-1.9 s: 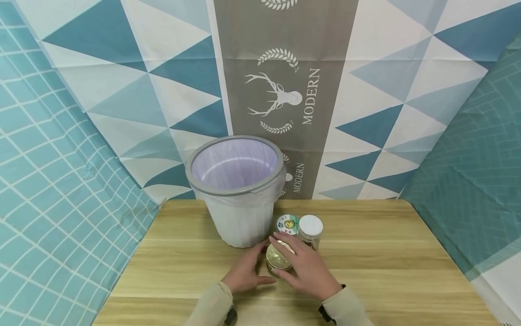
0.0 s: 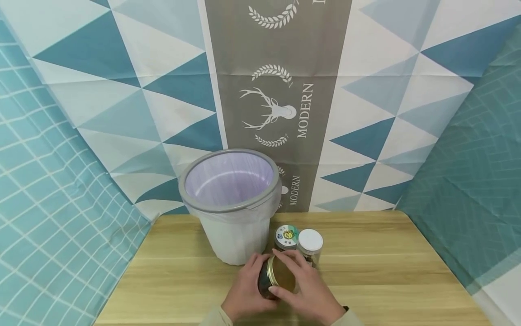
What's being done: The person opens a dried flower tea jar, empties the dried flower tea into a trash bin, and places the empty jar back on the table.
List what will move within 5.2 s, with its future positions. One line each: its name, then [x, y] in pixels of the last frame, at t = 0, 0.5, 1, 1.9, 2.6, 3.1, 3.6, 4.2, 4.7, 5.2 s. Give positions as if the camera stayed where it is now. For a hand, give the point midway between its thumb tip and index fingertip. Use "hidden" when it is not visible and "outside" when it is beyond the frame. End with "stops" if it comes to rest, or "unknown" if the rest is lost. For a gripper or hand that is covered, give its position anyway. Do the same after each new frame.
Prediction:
short clear tea jar: [272, 278] [273, 283] [275, 284] stops
gold metal lid: [282, 274] [283, 278] [287, 280] [286, 283] [288, 285] [288, 284] [286, 287] [287, 287] [288, 282] [288, 282]
dark dried flower tea: [265, 281] [266, 286] [269, 288] stops
left hand: [273, 281] [276, 286] [280, 290] [281, 293] [282, 292] [281, 292] [280, 294] [280, 295] [280, 291] [280, 291]
right hand: [266, 270] [269, 274] [272, 277] [273, 284] [274, 282] [274, 284] [275, 287] [274, 285] stops

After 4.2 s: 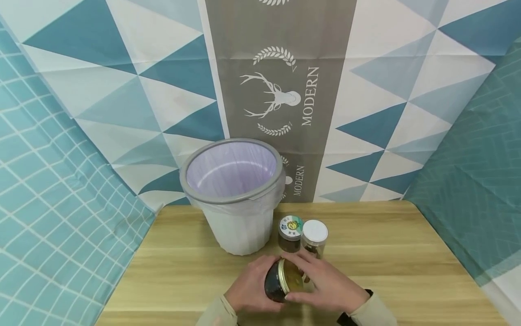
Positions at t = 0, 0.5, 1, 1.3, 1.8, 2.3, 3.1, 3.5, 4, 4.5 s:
gold metal lid: [291, 278] [292, 273] [292, 272] [293, 277] [293, 276] [294, 279] [307, 258] [328, 245] [352, 226] [361, 222]
dark dried flower tea: [274, 284] [273, 280] [274, 280] [275, 283] [274, 281] [275, 283] [286, 275] stops
right hand: [278, 277] [279, 271] [279, 274] [280, 278] [277, 277] [282, 287] [300, 262] [325, 246] [350, 228] [355, 225]

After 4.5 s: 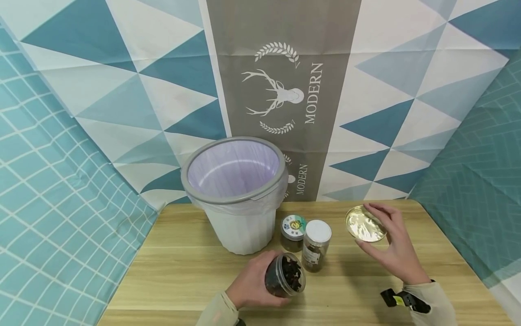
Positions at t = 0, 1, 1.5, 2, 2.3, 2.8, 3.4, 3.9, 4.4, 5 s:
short clear tea jar: [285, 276] [285, 275] [285, 275] [284, 275] [284, 275] [270, 260] [228, 206] [200, 157] [194, 143] [197, 136]
gold metal lid: [366, 224] [359, 231] [354, 244] stops
dark dried flower tea: [289, 274] [289, 273] [289, 274] [289, 273] [289, 273] [274, 259] [232, 201] [203, 151] [198, 143] [200, 139]
left hand: [286, 281] [286, 280] [286, 279] [285, 279] [285, 279] [271, 263] [228, 206] [199, 156] [192, 141] [194, 132]
right hand: [359, 225] [355, 229] [349, 242] [353, 247] [352, 248] [357, 225] [298, 193] [246, 184] [242, 193] [250, 192]

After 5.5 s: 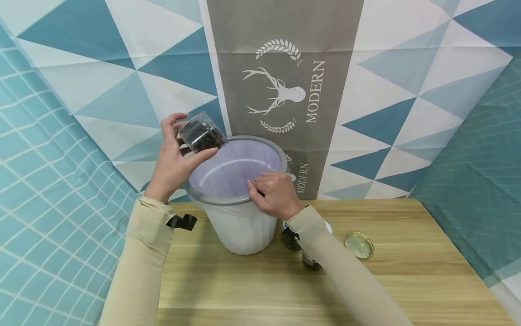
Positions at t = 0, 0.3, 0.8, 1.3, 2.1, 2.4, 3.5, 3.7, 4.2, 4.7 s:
short clear tea jar: [201, 135] [204, 133] [204, 129] [210, 130] stops

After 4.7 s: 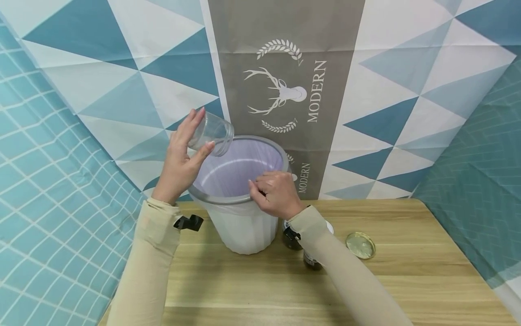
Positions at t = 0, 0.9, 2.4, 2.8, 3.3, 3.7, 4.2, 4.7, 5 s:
short clear tea jar: [212, 134] [212, 135] [263, 193] [276, 206] [290, 228] [289, 243] [288, 260] [290, 269] [290, 272]
left hand: [202, 126] [203, 128] [255, 198] [268, 214] [282, 230] [281, 246] [281, 263] [284, 273] [283, 275]
right hand: [254, 192] [251, 192] [271, 186] [283, 204] [285, 224] [280, 243] [276, 262] [279, 271] [279, 274]

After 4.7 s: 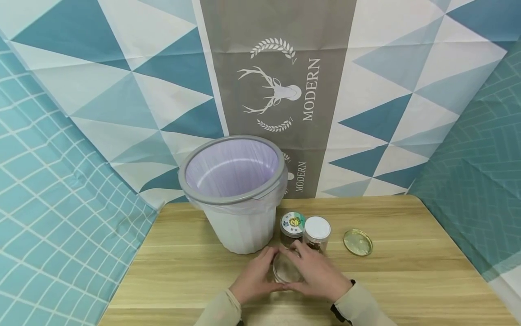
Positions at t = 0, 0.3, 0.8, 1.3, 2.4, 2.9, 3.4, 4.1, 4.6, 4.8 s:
tall labeled jar with white lid: [315, 240] [315, 240] [315, 240] [315, 240] [315, 239] [318, 230] [315, 227] [304, 230] [300, 233] [300, 233]
left hand: [282, 271] [281, 274] [283, 276] [282, 273] [309, 242] [308, 237] [308, 234] [291, 237] [287, 240] [287, 241]
right hand: [277, 270] [277, 273] [276, 275] [278, 273] [304, 227] [310, 218] [317, 212] [316, 207] [312, 210] [311, 211]

